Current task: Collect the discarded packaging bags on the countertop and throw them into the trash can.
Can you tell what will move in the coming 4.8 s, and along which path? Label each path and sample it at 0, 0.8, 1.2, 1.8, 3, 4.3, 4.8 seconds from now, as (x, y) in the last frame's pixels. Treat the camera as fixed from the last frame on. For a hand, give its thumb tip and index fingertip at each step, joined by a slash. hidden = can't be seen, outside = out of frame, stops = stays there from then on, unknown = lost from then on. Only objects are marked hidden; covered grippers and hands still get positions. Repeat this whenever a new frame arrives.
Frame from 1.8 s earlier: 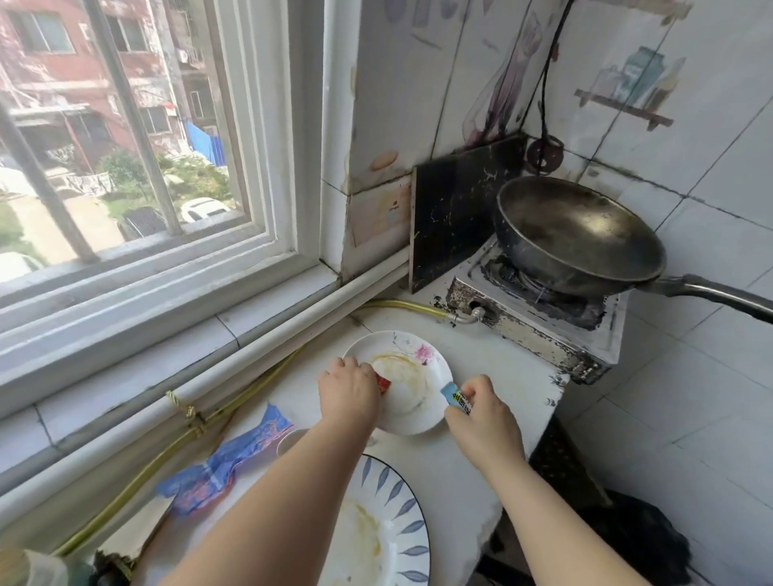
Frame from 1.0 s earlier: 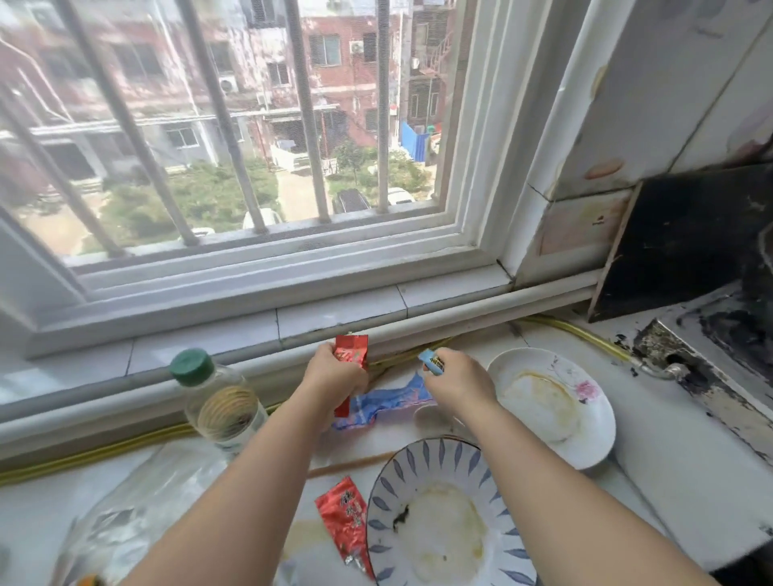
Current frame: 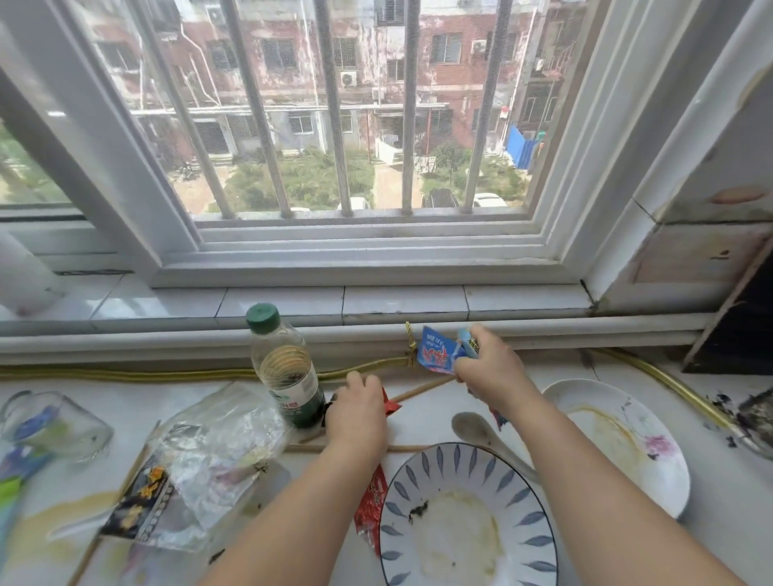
small red sachet: (389, 405) (292, 412) (181, 436) (118, 438) (76, 467) (20, 498) (20, 446)
small light-blue wrapper: (467, 342) hidden hidden hidden hidden hidden (205, 406)
long blue and pink wrapper: (440, 352) (342, 424) (317, 486) (301, 468) (204, 451) (201, 397) (169, 385)
red printed seasoning packet: (371, 507) (371, 507) hidden hidden (237, 532) (207, 478) (175, 478)
clear plastic bag with black label: (199, 465) (199, 465) (183, 466) (249, 448) (230, 458) (238, 448) (207, 456)
small torn black wrapper: (329, 411) (310, 439) (234, 502) (168, 474) hidden hidden hidden
crumpled dark-blue wrapper: (27, 457) (27, 457) (27, 457) (27, 457) (27, 457) (27, 457) (39, 418)
green and light-blue wrapper: (7, 507) (7, 507) (7, 507) (7, 507) (7, 507) (6, 486) (31, 488)
left hand: (373, 419)/(370, 389) (280, 419)/(277, 406) (205, 464)/(170, 432) (120, 432)/(130, 437) (98, 483)/(83, 474) (6, 512)/(4, 517) (16, 463)/(10, 446)
right hand: (459, 364)/(452, 347) (365, 439)/(366, 431) (341, 495)/(353, 476) (320, 481)/(337, 470) (181, 471)/(253, 449) (214, 423)/(220, 398) (173, 417)/(175, 409)

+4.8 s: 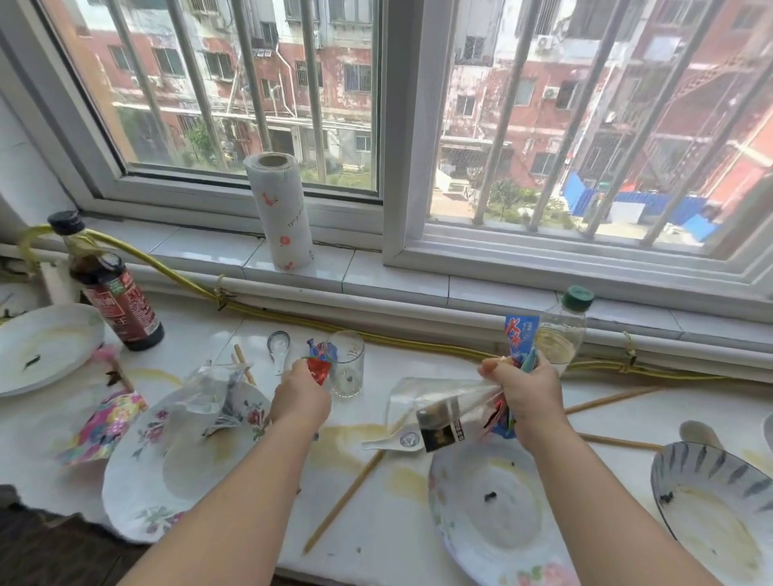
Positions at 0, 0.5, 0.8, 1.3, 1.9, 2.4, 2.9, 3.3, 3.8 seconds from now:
small red sachet: (318, 370) (311, 357) (300, 328) (332, 329) (267, 370) (199, 375) (211, 369) (177, 339) (77, 360)
small light-blue wrapper: (529, 360) (522, 355) (508, 351) (452, 332) hidden hidden hidden hidden (190, 294)
long blue and pink wrapper: (521, 336) (510, 331) (495, 329) (436, 311) (462, 322) (411, 333) (402, 351) (395, 251) (164, 289)
red printed seasoning packet: (496, 414) (489, 408) (482, 405) (431, 387) (453, 399) (431, 390) (425, 350) (419, 313) (199, 361)
clear plastic bag with black label: (441, 413) (442, 415) (443, 421) (393, 409) (420, 425) (423, 428) (430, 432) (415, 351) (191, 405)
crumpled dark-blue wrapper: (321, 352) (326, 325) (314, 294) (382, 332) (420, 369) (404, 370) hidden hidden hidden
green and light-blue wrapper: (308, 408) (314, 414) (311, 382) (333, 308) (266, 348) (197, 354) (217, 353) (192, 408) (111, 434)
crumpled clear plastic wrapper: (215, 399) (215, 399) (215, 399) (215, 399) (215, 399) (228, 373) (238, 376) (219, 372) (142, 389)
left hand: (320, 382)/(305, 369) (312, 374)/(303, 369) (309, 338)/(297, 340) (335, 327)/(318, 320) (274, 373)/(263, 370) (212, 375)/(190, 375) (220, 371)/(200, 378) (191, 346)/(179, 344) (94, 365)/(71, 352)
right hand: (488, 366)/(498, 359) (485, 366)/(495, 357) (480, 357)/(481, 351) (405, 327)/(419, 327) (435, 352)/(445, 346) (414, 364)/(422, 358) (400, 366)/(416, 365) (391, 279)/(410, 282) (166, 321)/(169, 315)

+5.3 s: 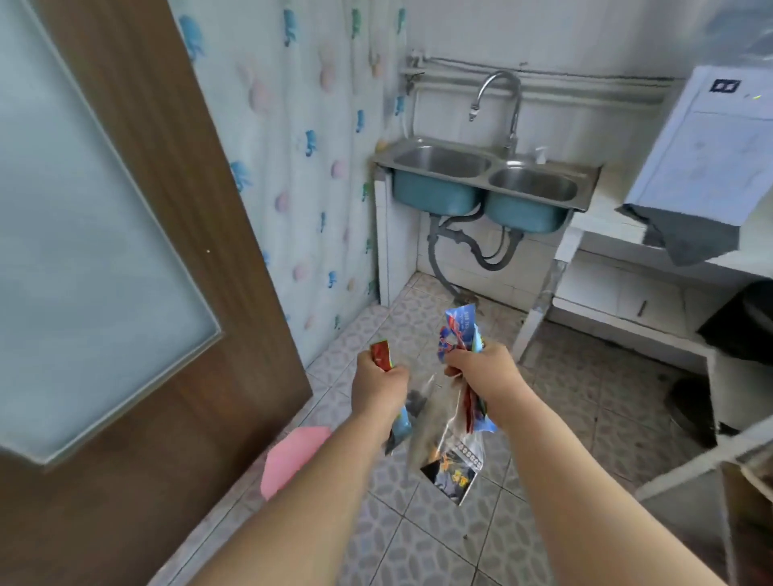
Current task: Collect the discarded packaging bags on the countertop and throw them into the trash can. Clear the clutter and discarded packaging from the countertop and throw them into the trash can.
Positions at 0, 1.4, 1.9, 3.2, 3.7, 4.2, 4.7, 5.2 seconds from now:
small red sachet: (380, 356) (287, 450) (286, 429) hidden hidden hidden hidden hidden
long blue and pink wrapper: (459, 330) (305, 440) hidden hidden hidden hidden hidden hidden
clear plastic bag with black label: (447, 441) hidden (291, 443) hidden hidden hidden hidden hidden
left hand: (399, 368)/(392, 361) (297, 433)/(274, 454) (275, 426)/(275, 435) (529, 319)/(521, 328) (759, 370)/(745, 382) outside outside outside
right hand: (450, 361)/(450, 366) (290, 449)/(304, 443) (301, 423)/(296, 424) (594, 347)/(582, 338) outside outside outside outside

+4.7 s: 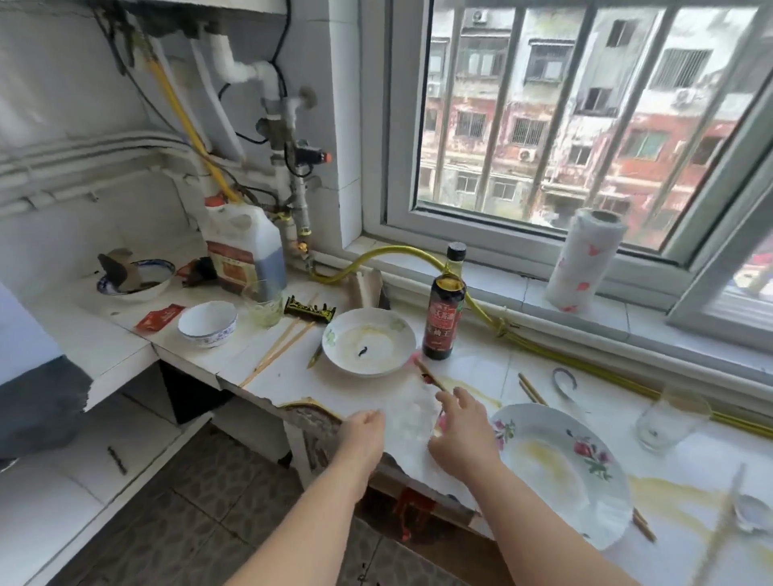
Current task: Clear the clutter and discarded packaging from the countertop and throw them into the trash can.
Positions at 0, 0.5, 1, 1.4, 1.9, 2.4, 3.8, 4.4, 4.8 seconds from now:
clear bag with colorful pink print: (442, 420) (449, 385) (474, 383) (492, 385) (454, 404) (424, 417) (410, 424) (388, 350) (360, 338)
small pink wrapper scrap: (417, 359) (417, 359) (417, 359) (410, 371) (401, 387) hidden hidden hidden hidden
thin green-yellow wrapper strip: (315, 355) (315, 355) (315, 355) (315, 355) (315, 355) (315, 355) (321, 348) (300, 325) (312, 303)
left hand: (376, 410)/(386, 424) (413, 383)/(396, 372) (438, 371)/(447, 368) (424, 378)/(424, 351) (410, 376)/(407, 377) (338, 364)/(342, 370) (314, 349)/(312, 349) (304, 342)/(301, 326) (313, 311)/(310, 312)
right hand: (438, 433)/(439, 388) (457, 386)/(451, 373) (482, 379)/(481, 367) (507, 381)/(493, 369) (451, 377)/(454, 389) (420, 397)/(426, 396) (408, 397)/(414, 398) (377, 326)/(375, 334) (352, 314)/(347, 318)

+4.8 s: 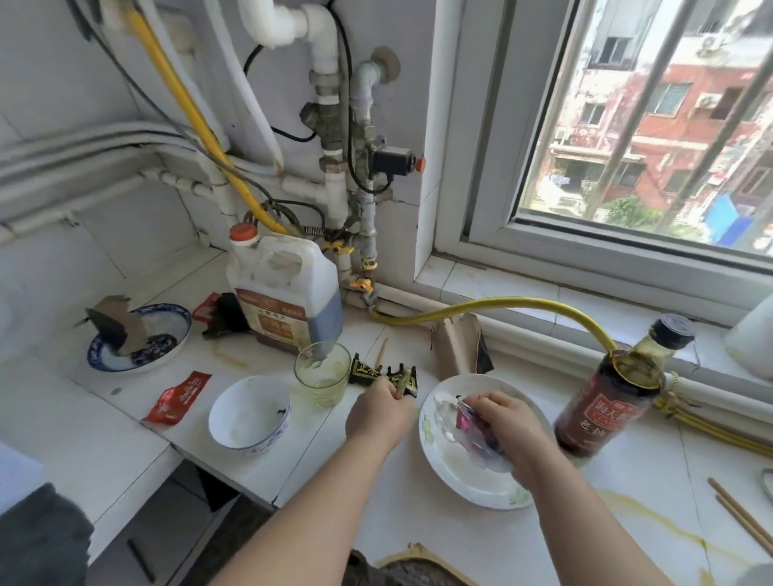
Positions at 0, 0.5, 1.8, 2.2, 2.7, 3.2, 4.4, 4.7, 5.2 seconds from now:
clear bag with colorful pink print: (471, 430) (461, 381) (423, 379) (420, 356) (471, 359) (464, 376) hidden hidden hidden
thin green-yellow wrapper strip: (401, 384) (391, 342) (358, 294) (343, 299) (362, 311) (336, 351) hidden hidden hidden
black wrapper with yellow lettering: (382, 376) (415, 369) (385, 337) (372, 342) (392, 355) (376, 388) outside hidden hidden
torn black and brown pouch: (460, 347) (460, 347) (444, 345) (421, 334) (470, 324) (428, 366) hidden hidden hidden
left hand: (406, 400)/(401, 401) (389, 359)/(400, 359) (376, 307)/(375, 310) (360, 310)/(360, 312) (380, 326)/(377, 326) (366, 364)/(358, 361) unknown
right hand: (466, 405)/(461, 414) (466, 349)/(483, 339) (421, 343)/(445, 352) (422, 336)/(429, 343) (463, 322)/(464, 346) (442, 346)/(437, 370) unknown

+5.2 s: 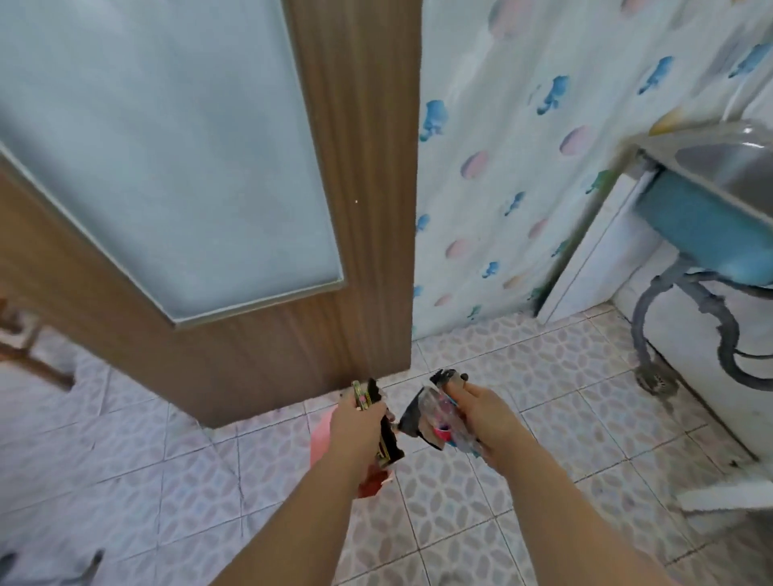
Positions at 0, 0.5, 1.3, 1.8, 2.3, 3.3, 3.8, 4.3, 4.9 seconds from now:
clear bag with colorful pink print: (444, 422) (365, 449) (336, 429) (336, 429) (336, 429) hidden hidden hidden hidden
thin green-yellow wrapper strip: (361, 394) (313, 436) (321, 434) hidden hidden hidden hidden hidden hidden
black wrapper with yellow lettering: (384, 435) (340, 487) (339, 463) (339, 463) (339, 463) hidden hidden hidden hidden
torn black and brown pouch: (420, 413) (370, 433) (359, 440) (359, 440) (359, 440) hidden hidden hidden hidden
left hand: (381, 406)/(380, 402) (330, 442)/(332, 445) (310, 430)/(319, 443) (314, 395)/(328, 406) (292, 374)/(304, 389) (555, 354)/(558, 366) outside outside unknown
right hand: (439, 378)/(431, 406) (361, 419)/(356, 434) (359, 433)/(357, 438) (362, 399)/(352, 414) (340, 378)/(338, 399) (659, 409)/(633, 404) outside unknown

